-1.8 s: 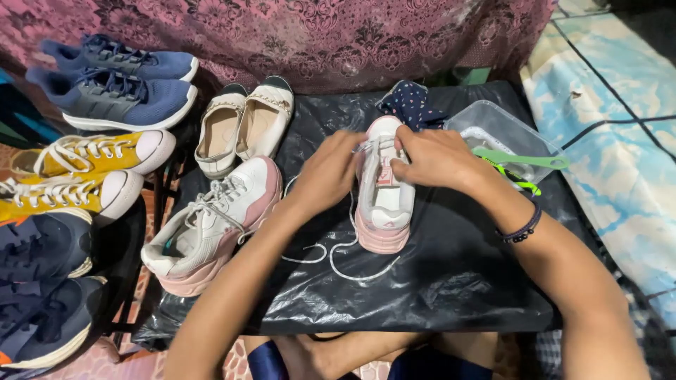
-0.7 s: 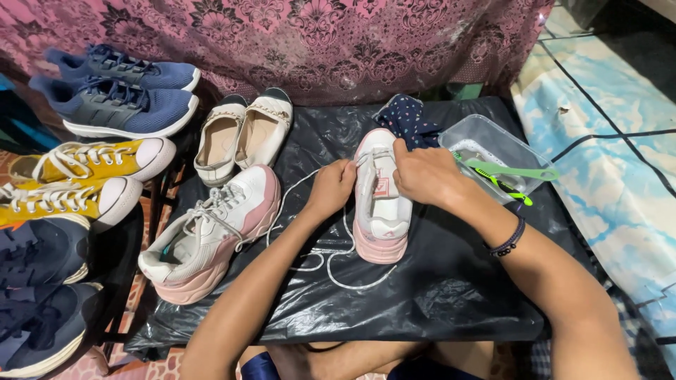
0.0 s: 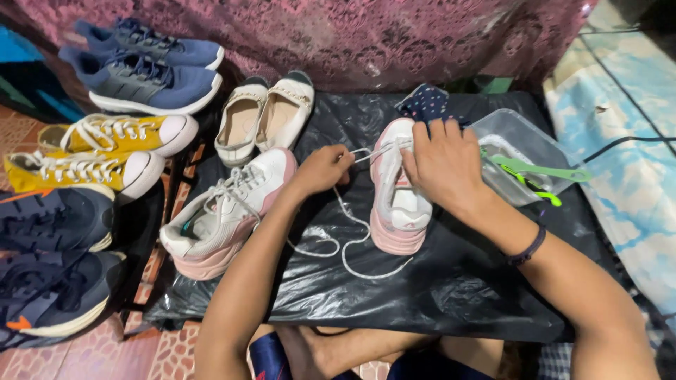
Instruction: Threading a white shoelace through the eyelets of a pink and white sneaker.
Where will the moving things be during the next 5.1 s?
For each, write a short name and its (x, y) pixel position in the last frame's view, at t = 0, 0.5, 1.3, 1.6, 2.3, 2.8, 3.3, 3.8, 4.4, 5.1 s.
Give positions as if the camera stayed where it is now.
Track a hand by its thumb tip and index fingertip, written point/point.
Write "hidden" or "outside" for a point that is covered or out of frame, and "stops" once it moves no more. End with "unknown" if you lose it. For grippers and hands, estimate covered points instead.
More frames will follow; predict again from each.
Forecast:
pink and white sneaker: (400, 190) (403, 182) (401, 188) (402, 184) (424, 198) (425, 194) stops
white shoelace: (344, 207) (341, 192) (348, 212) (356, 213) (361, 218) (353, 214) (354, 215) (352, 212) stops
left hand: (351, 156)/(348, 171) (345, 157)/(348, 163) (376, 142)/(388, 136) (378, 146)/(382, 150) (420, 143)/(417, 148) (400, 144)/(404, 138) (407, 146)/(407, 148) (399, 134)/(403, 135) (390, 134)/(390, 140) (391, 162)/(388, 161)
right hand: (406, 153)/(422, 136) (331, 231)/(334, 228) (382, 139)/(388, 138) (403, 145)/(421, 130) (443, 153)/(429, 140) (441, 150)/(429, 138) (440, 149)/(426, 141) (439, 146)/(426, 144) (435, 148)/(426, 145) (417, 175)/(402, 157)

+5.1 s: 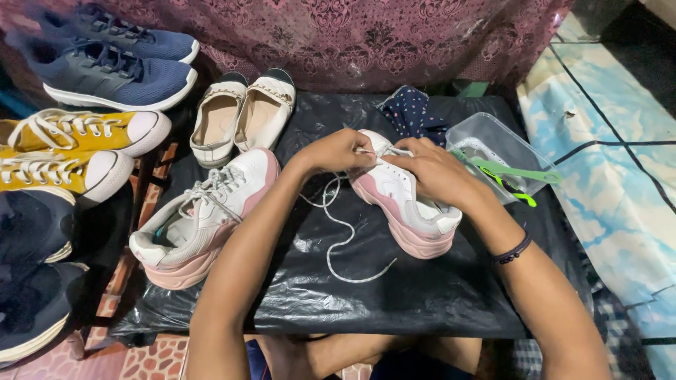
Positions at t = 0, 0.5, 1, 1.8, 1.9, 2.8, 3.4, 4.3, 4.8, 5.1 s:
pink and white sneaker: (408, 197) (411, 201) (406, 195) (391, 195) (392, 196) (391, 195) (388, 194) stops
white shoelace: (333, 214) (337, 213) (348, 220) (408, 148) (432, 136) (452, 133) (437, 168) (435, 165) (421, 189) (426, 184)
left hand: (375, 166)/(371, 166) (382, 159)/(390, 146) (407, 181)/(393, 157) (385, 162)/(381, 152) (386, 163)/(382, 153) (385, 163)/(380, 157) (355, 90)/(364, 112) (384, 154)/(394, 141) (400, 161)/(390, 145) (381, 152)/(381, 141)
right hand: (401, 180)/(385, 162) (395, 149)/(407, 157) (407, 134)/(407, 137) (458, 126)/(448, 133) (498, 108)/(484, 117) (574, 117)/(562, 96) (523, 98)/(516, 118) (546, 116)/(531, 124) (403, 159)/(409, 161) (413, 157)/(418, 161)

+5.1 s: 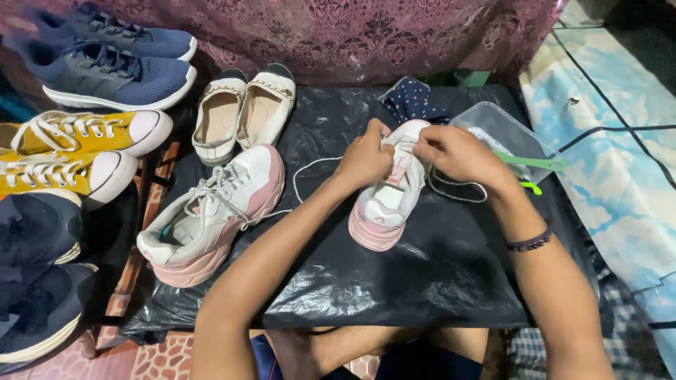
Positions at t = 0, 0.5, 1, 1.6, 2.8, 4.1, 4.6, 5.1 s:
white shoelace: (433, 177) (457, 202) (474, 218) (457, 146) (449, 201) (417, 201) (410, 199) (424, 215)
left hand: (387, 145)/(386, 135) (383, 139)/(393, 146) (433, 134)/(445, 120) (395, 161)/(390, 137) (401, 196)/(409, 175) (390, 164)/(405, 158) (389, 157)/(389, 162) (390, 161)/(387, 165)
right hand: (419, 150)/(424, 154) (412, 161)/(412, 150) (416, 140)/(407, 140) (572, 29)/(556, 33) (430, 173)/(426, 165) (403, 207)/(404, 201) (410, 206)/(422, 220) (426, 190)/(432, 177)

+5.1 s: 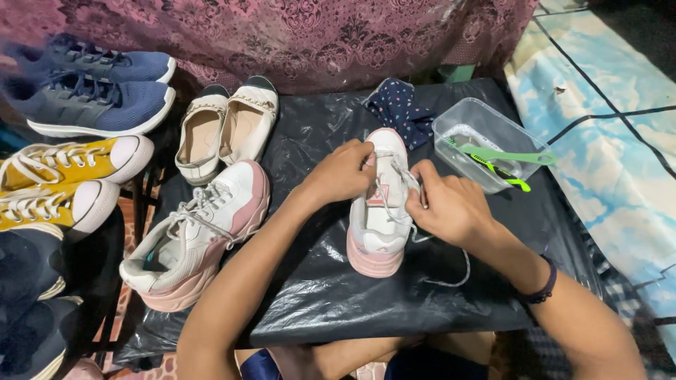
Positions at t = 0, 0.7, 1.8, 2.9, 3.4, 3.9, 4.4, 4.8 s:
pink and white sneaker: (380, 205) (386, 207) (386, 209) (377, 210) (377, 210) (388, 211) (397, 212) (400, 212)
white shoelace: (410, 220) (429, 224) (440, 229) (346, 146) (383, 202) (415, 214) (419, 206) (420, 202)
left hand: (370, 168)/(368, 172) (375, 178)/(389, 155) (395, 183)/(409, 159) (319, 119)/(332, 132) (347, 88)/(338, 81) (405, 152)/(399, 158) (391, 157)/(387, 167) (385, 156)/(386, 162)
right hand: (410, 194)/(416, 180) (424, 206)/(422, 190) (461, 140)/(462, 122) (340, 150)/(345, 136) (398, 158)/(409, 139) (411, 172)/(401, 151) (428, 170)/(406, 154) (433, 169)/(409, 154)

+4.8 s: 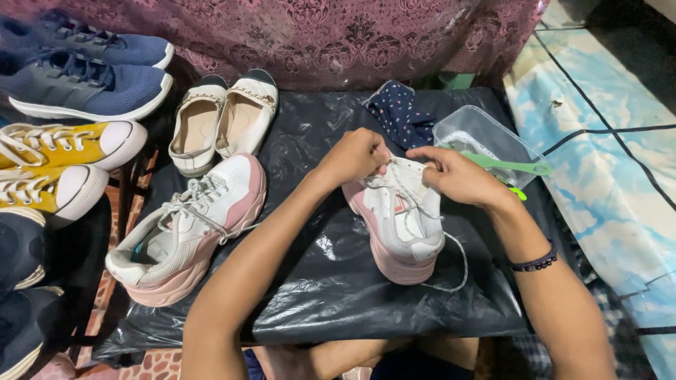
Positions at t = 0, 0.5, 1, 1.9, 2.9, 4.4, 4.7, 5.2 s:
pink and white sneaker: (398, 216) (399, 215) (398, 213) (400, 213) (374, 219) stops
white shoelace: (417, 207) (419, 207) (422, 205) (424, 206) (439, 186) (417, 199) (417, 199) (408, 190)
left hand: (385, 159)/(386, 166) (389, 158)/(386, 166) (393, 160)/(389, 167) (398, 160)/(399, 145) (352, 196)/(361, 169) (357, 192)/(357, 175) stops
right hand: (431, 175)/(408, 158) (430, 174)/(407, 158) (428, 174)/(406, 158) (405, 159)/(400, 161) (625, 223)/(616, 236) (425, 182)/(441, 163) (442, 173)/(456, 163) (403, 188)/(404, 180)

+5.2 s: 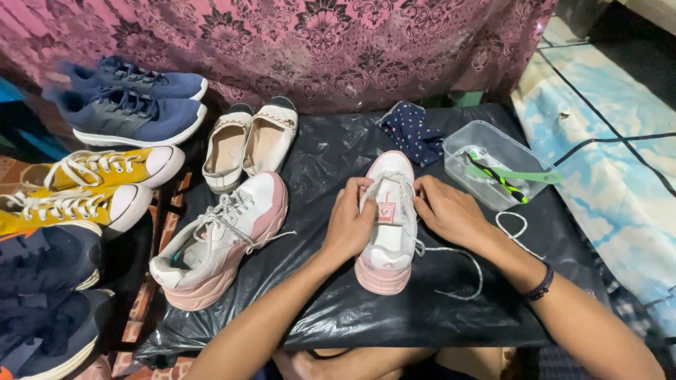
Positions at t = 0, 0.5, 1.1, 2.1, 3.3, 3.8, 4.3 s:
white shoelace: (420, 201) (423, 196) (426, 225) (424, 230) (430, 243) (425, 237) (404, 178)
left hand: (370, 201)/(370, 185) (364, 201)/(366, 185) (362, 202)/(364, 186) (360, 196)/(362, 188) (364, 192)/(356, 179) (364, 196)/(371, 178) (370, 198)/(371, 178)
right hand: (416, 198)/(417, 192) (428, 199)/(433, 205) (425, 256)/(428, 259) (432, 285)/(438, 274) (472, 285)/(456, 273) (483, 264)/(490, 263) (494, 112)/(512, 99)

